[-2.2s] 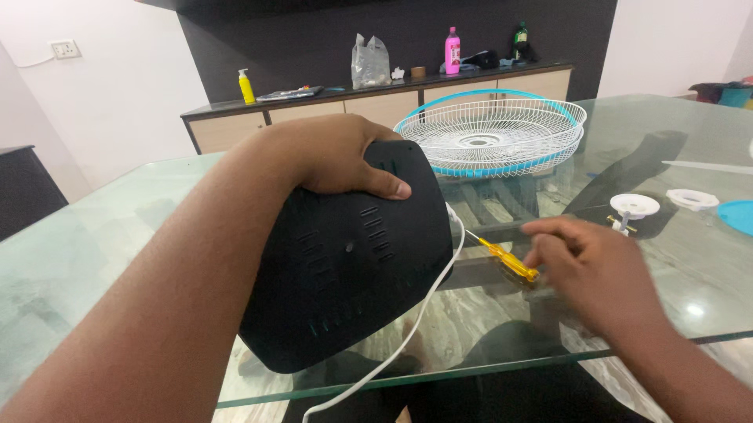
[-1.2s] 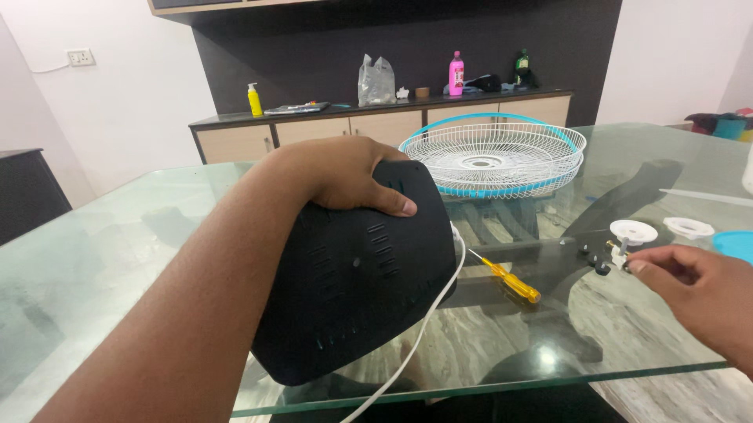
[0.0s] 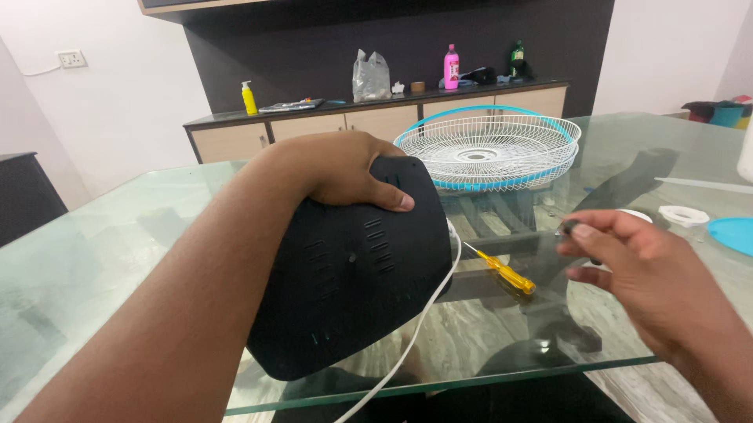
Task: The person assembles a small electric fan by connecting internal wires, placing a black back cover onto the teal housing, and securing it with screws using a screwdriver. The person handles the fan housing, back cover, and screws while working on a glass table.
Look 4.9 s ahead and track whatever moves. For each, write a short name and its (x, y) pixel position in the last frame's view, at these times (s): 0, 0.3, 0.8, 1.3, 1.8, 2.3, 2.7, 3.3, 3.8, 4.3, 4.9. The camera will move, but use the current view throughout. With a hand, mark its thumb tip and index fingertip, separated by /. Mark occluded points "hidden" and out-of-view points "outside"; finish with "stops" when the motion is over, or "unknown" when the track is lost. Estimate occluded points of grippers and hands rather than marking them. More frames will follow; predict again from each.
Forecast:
black rubber foot with screw: (569, 228) (445, 179) (426, 164) (421, 166) (419, 164) (417, 168) (418, 168) (417, 167) (414, 165) (418, 169) (423, 171)
left hand: (407, 210)/(397, 161) (408, 211)/(403, 165) (409, 210)/(407, 169) (409, 210)/(406, 169) (409, 210)/(403, 166) (414, 198)/(398, 172) (417, 184)/(394, 171) (415, 182)/(394, 173) (401, 163)/(401, 177) (416, 154)/(402, 171) (417, 154)/(400, 174)
right hand: (585, 227)/(572, 230) (453, 179)/(445, 171) (432, 168)/(430, 164) (429, 169)/(429, 169) (428, 166)/(424, 162) (426, 168)/(409, 166) (429, 166)/(415, 169) (427, 177)/(424, 162) (416, 175)/(424, 171) (415, 180)/(432, 165) (459, 215)/(460, 202)

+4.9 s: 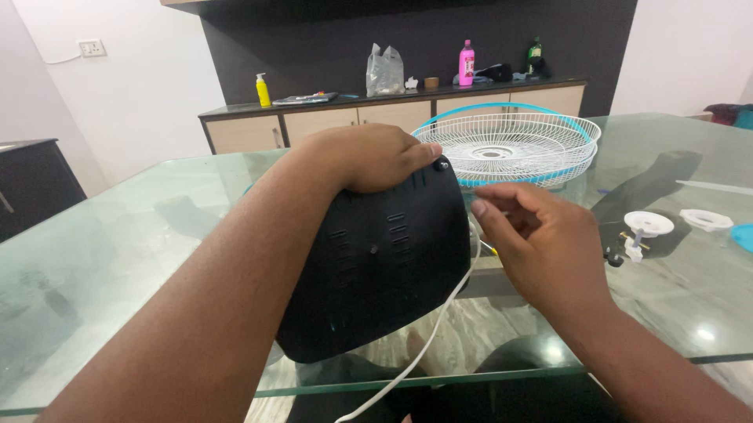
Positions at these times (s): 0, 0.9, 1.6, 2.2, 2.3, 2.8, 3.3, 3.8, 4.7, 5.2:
yellow screwdriver: (493, 250) (493, 250) (493, 250) (541, 223) (560, 204) (523, 181) (519, 179) (512, 179) stops
left hand: (439, 148)/(418, 168) (437, 171)/(455, 159) (441, 176)/(453, 159) (436, 179)/(448, 164) stops
right hand: (480, 211)/(481, 198) (453, 163)/(454, 168) (507, 178)/(509, 204) (539, 231)/(554, 229) (550, 219)/(558, 211) (506, 190)/(507, 181) (491, 183)/(499, 177) (490, 176)/(507, 199) (496, 193)/(504, 174) (493, 189)/(513, 174)

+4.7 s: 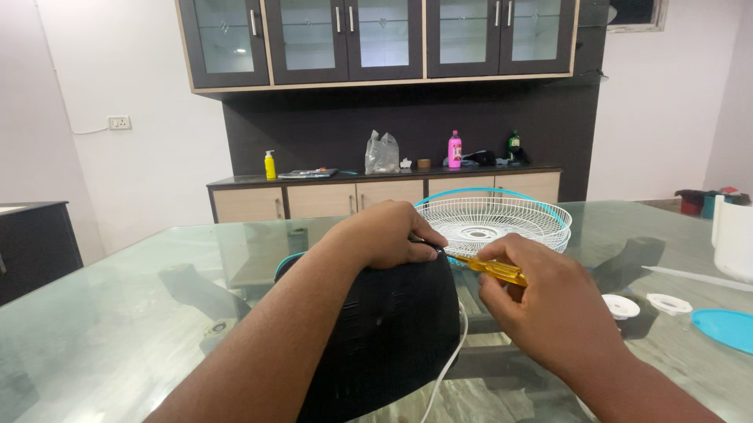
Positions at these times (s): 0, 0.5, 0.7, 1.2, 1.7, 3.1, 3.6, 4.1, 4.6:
yellow screwdriver: (493, 269) (492, 264) (488, 260) (480, 253) (488, 257) (493, 264) (490, 259) stops
right hand: (482, 273)/(488, 255) (479, 268)/(496, 255) (484, 268)/(497, 257) (496, 226)/(489, 247) (480, 260)/(493, 262) (484, 269)/(499, 261) (492, 269)/(502, 256) (482, 264)/(490, 253) (473, 254)/(486, 271)

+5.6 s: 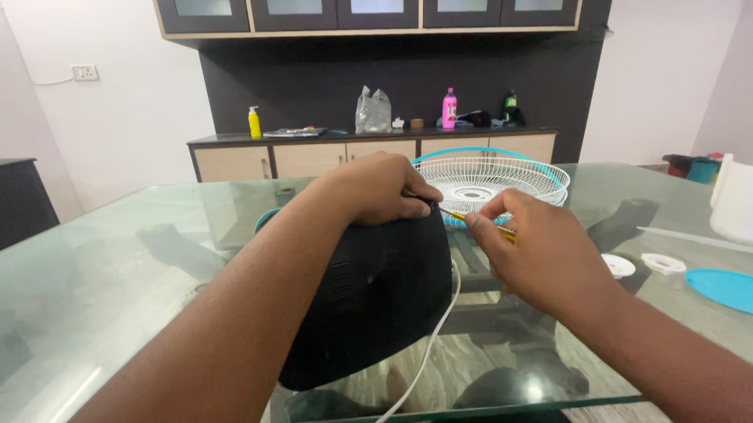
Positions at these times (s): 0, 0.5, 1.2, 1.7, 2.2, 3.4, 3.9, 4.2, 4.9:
yellow screwdriver: (485, 226) (464, 212) (467, 212) (463, 206) (458, 209) (459, 209) (470, 209) (453, 209) (460, 206)
left hand: (426, 215)/(438, 198) (426, 241)/(432, 198) (426, 239)/(434, 197) (425, 239)/(432, 197) stops
right hand: (466, 220)/(490, 229) (470, 225)/(474, 213) (465, 222)/(465, 212) (467, 208)/(476, 222) (467, 213)/(461, 212) (464, 213)/(456, 206) (470, 213)/(472, 206) (460, 215)/(451, 207) (480, 211)/(477, 213)

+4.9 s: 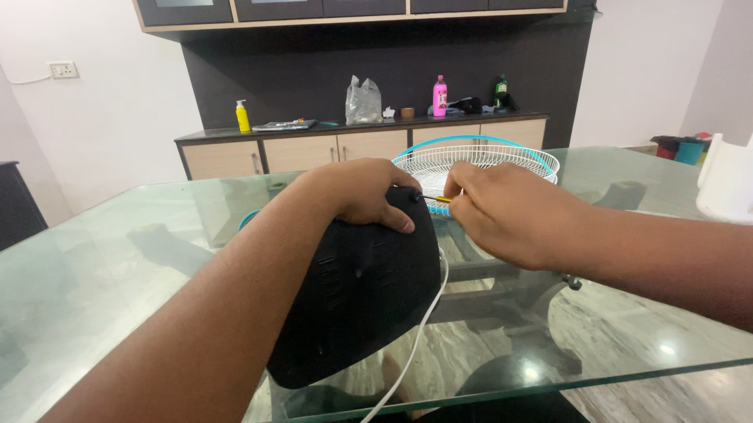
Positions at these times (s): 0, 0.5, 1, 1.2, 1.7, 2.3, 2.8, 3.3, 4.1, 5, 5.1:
fan base with black cover and white cord: (358, 277) (357, 277) (355, 279) (354, 278) (344, 280) (304, 266) (366, 255) (385, 256) (386, 266) stops
yellow screwdriver: (446, 200) (444, 202) (440, 199) (441, 200) (473, 257) (479, 269) (483, 275) (487, 281) (488, 286) (618, 264) (642, 270)
black rubber foot with screw: (415, 196) (417, 197) (413, 197) (412, 195) (398, 190) (325, 157) (276, 185) (285, 190) (296, 197) hidden hidden
left hand: (407, 234)/(414, 196) (408, 235)/(418, 195) (406, 233)/(416, 192) (405, 232)/(414, 193) (397, 223)/(404, 185) (335, 169)/(340, 151) (290, 188)/(284, 169) (361, 188)/(306, 159) (141, 142)/(130, 115) (425, 212)/(402, 180) (425, 210)/(400, 176)
right hand: (465, 204)/(463, 206) (447, 213)/(445, 202) (443, 196)/(440, 215) (446, 197)/(438, 213) (474, 261)/(472, 273) (456, 281)/(468, 287) (452, 267)/(439, 271) (453, 277)/(448, 270) (452, 277)/(450, 267) (592, 270)/(596, 279) (609, 273)/(616, 274)

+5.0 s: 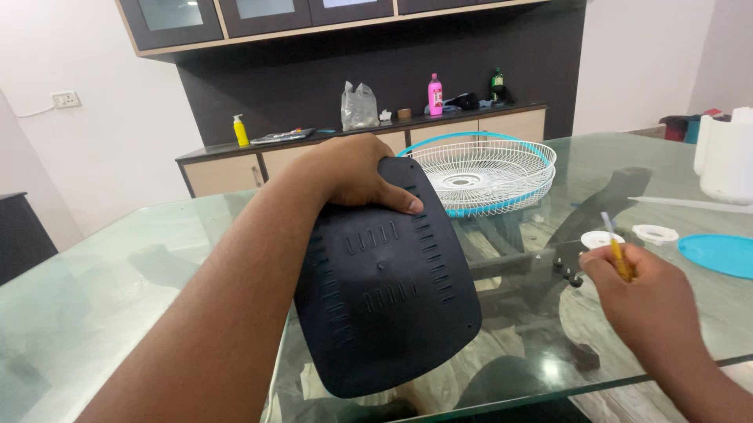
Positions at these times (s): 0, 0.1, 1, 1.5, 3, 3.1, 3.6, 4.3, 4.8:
yellow screwdriver: (619, 255) (644, 259) (591, 280) (590, 281) (643, 244) (644, 248) (533, 211) (433, 144) (434, 140)
black rubber foot with screw: (575, 281) (575, 281) (576, 284) (577, 287) (608, 262) (609, 264) (503, 229) (403, 167) (404, 166)
left hand: (417, 217)/(393, 185) (416, 214)/(391, 181) (419, 211)/(389, 181) (417, 211)/(388, 181) (415, 206)/(382, 177) (415, 208)/(382, 179) (411, 208)/(385, 175) (412, 209)/(385, 162) (414, 210)/(387, 165)
right hand: (593, 262)/(598, 272) (610, 265)/(618, 265) (590, 296)/(595, 287) (586, 297)/(593, 283) (621, 247)/(604, 265) (624, 253)/(610, 263) (514, 225)/(505, 228) (418, 159)/(409, 164) (416, 159)/(416, 164)

